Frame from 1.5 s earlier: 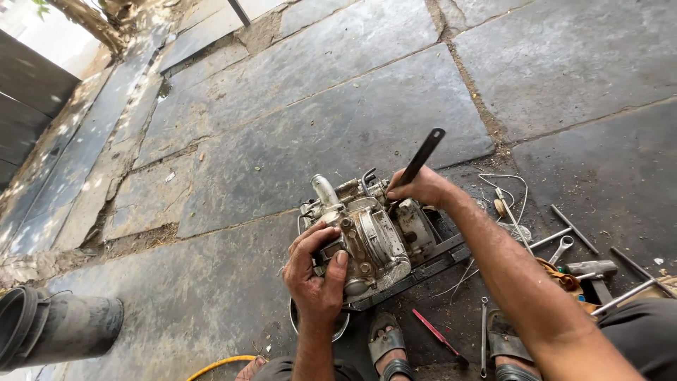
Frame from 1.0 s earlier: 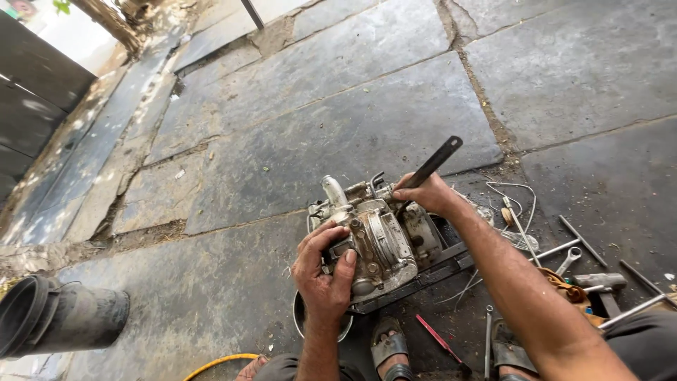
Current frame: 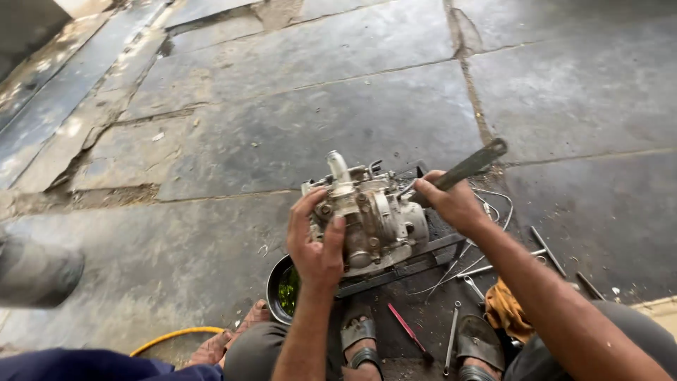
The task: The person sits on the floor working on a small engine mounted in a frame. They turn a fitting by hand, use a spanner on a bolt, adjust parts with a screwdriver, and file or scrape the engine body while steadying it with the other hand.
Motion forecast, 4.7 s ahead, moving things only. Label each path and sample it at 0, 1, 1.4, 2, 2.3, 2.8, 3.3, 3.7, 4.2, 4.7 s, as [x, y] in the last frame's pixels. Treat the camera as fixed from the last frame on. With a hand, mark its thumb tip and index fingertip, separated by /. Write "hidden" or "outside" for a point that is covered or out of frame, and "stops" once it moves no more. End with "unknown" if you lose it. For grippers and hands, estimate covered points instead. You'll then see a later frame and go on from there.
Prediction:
flat dark steel scraper blade: [458, 173] [468, 187] [476, 189] [461, 182] [461, 186] [470, 178] [458, 182] [464, 184] [463, 191] [461, 190]
left hand: [338, 217]/[321, 192] [353, 218]/[328, 187] [351, 218]/[326, 188] [350, 220]/[323, 189] [349, 219]/[324, 188] [192, 237]/[216, 189] [228, 230]/[256, 186] [233, 230]/[258, 186] stops
right hand: [419, 183]/[416, 191] [411, 192]/[409, 188] [413, 195]/[411, 190] [411, 189]/[409, 188] [407, 191]/[404, 191] [416, 186]/[414, 185] [401, 195]/[400, 194] stops

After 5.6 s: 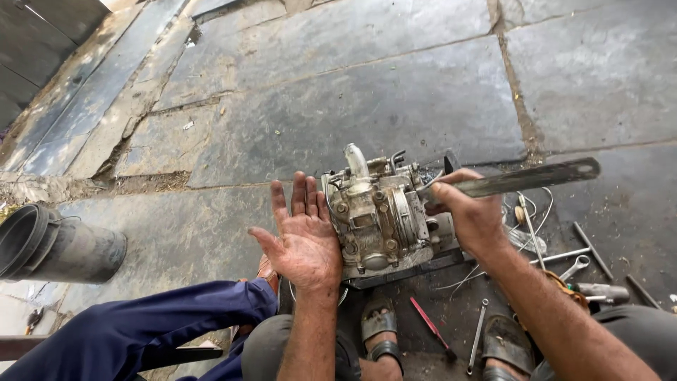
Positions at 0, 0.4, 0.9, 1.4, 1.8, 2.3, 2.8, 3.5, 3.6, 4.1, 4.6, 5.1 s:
flat dark steel scraper blade: [506, 183] [503, 179] [496, 184] [496, 179] [497, 182] [499, 179] [490, 169] [513, 175] [515, 167] [496, 179] [493, 180] [489, 180]
left hand: [249, 232]/[274, 184] [249, 229]/[274, 179] [252, 228]/[277, 179] [252, 232]/[279, 182] [251, 228]/[279, 180] [246, 228]/[281, 180] [246, 229]/[281, 181] [205, 229]/[239, 177] [199, 237]/[232, 193] [225, 242]/[263, 200] [242, 252]/[293, 190] [246, 253]/[292, 188]
right hand: [433, 190]/[430, 191] [437, 186]/[434, 186] [429, 191]/[428, 189] [427, 192]/[425, 193] [429, 193]/[427, 193] [431, 192]/[429, 192] [427, 188]/[424, 186] [442, 173]/[439, 171] [449, 169]/[446, 169] [432, 190]/[426, 188] [435, 193]/[431, 188] [432, 194]/[432, 191]

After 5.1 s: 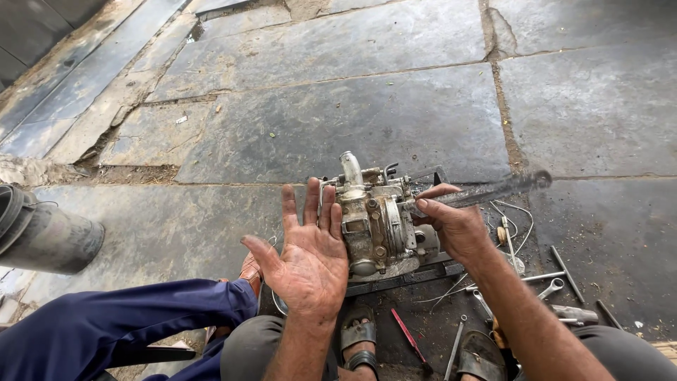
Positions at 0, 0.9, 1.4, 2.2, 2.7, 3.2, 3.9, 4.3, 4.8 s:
flat dark steel scraper blade: [478, 195] [483, 192] [481, 195] [477, 195] [491, 203] [486, 192] [509, 177] [519, 163] [500, 189]
left hand: [242, 242]/[290, 185] [249, 245]/[293, 188] [249, 244]/[291, 188] [246, 243]/[288, 187] [284, 214]/[290, 189] [355, 226]/[339, 201] [352, 225]/[338, 200] [350, 223]/[338, 198] [348, 219]/[334, 197]
right hand: [424, 205]/[424, 201] [424, 201]/[424, 198] [425, 199]/[426, 197] [418, 209]/[418, 206] [430, 203]/[429, 201] [449, 211]/[436, 198] [465, 195]/[457, 196] [482, 181]/[477, 183] [457, 191]/[439, 199]

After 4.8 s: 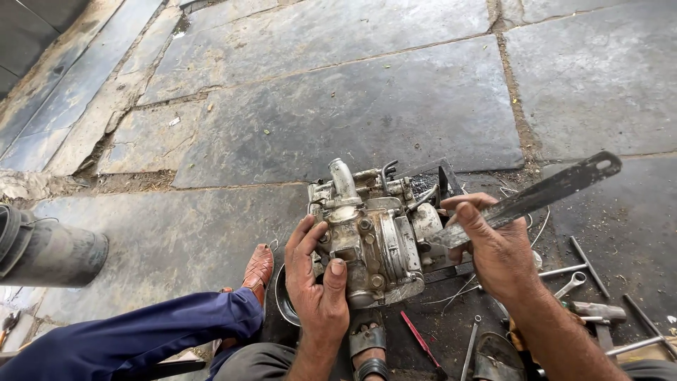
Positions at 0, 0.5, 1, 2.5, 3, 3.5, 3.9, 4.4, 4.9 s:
flat dark steel scraper blade: [520, 203] [491, 214] [496, 220] [497, 234] [522, 232] [502, 218] [501, 210] [501, 201] [511, 240]
right hand: [467, 208]/[446, 214] [418, 226]/[412, 219] [431, 242]/[422, 237] [424, 248]/[414, 241] [437, 241]/[430, 234] [436, 240]/[430, 232] [433, 239]/[423, 231] [433, 237]/[422, 231] [421, 244]/[414, 239]

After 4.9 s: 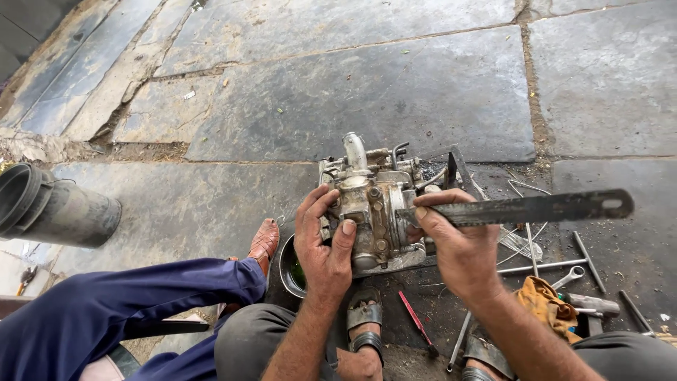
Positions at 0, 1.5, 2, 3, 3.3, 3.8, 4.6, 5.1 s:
flat dark steel scraper blade: [506, 211] [512, 217] [513, 219] [512, 249] [507, 248] [496, 266] [463, 239] [467, 168]
small grimy silver engine: [373, 212] [375, 214] [374, 214] [372, 218] [370, 217] [361, 220] [345, 223] [333, 228]
right hand: [421, 212]/[415, 208] [428, 239]/[424, 228] [428, 238]/[425, 229] [419, 260]/[416, 251] [421, 251]/[423, 243] [408, 239]/[408, 231] [391, 214]/[396, 220] [396, 194]/[397, 198]

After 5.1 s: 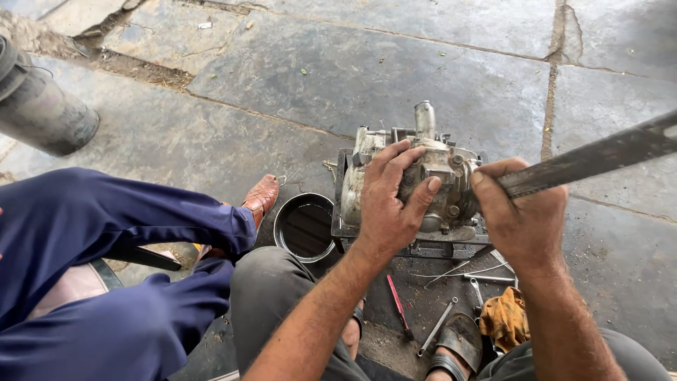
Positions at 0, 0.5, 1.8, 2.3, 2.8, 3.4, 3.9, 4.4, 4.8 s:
flat dark steel scraper blade: [571, 166] [566, 167] [675, 178] [512, 239] [541, 236] [572, 250] [462, 267] [464, 320] [510, 297]
small grimy silver engine: [415, 185] [412, 188] [413, 192] [423, 196] [423, 194] [429, 192] [431, 199] [437, 204] [439, 206]
left hand: [437, 183]/[418, 152] [438, 183]/[420, 151] [439, 183]/[425, 146] [401, 155]/[401, 143] [406, 168]/[401, 148] [387, 173]/[383, 161] [391, 234]/[371, 204] [409, 246]/[385, 204] [426, 251]/[395, 202]
right hand: [486, 173]/[482, 178] [482, 164]/[481, 172] [626, 151]/[614, 147] [494, 186]/[493, 174] [507, 192]/[508, 181] [513, 226]/[497, 224] [466, 272]/[467, 266] [474, 334]/[455, 304] [513, 333]/[513, 293]

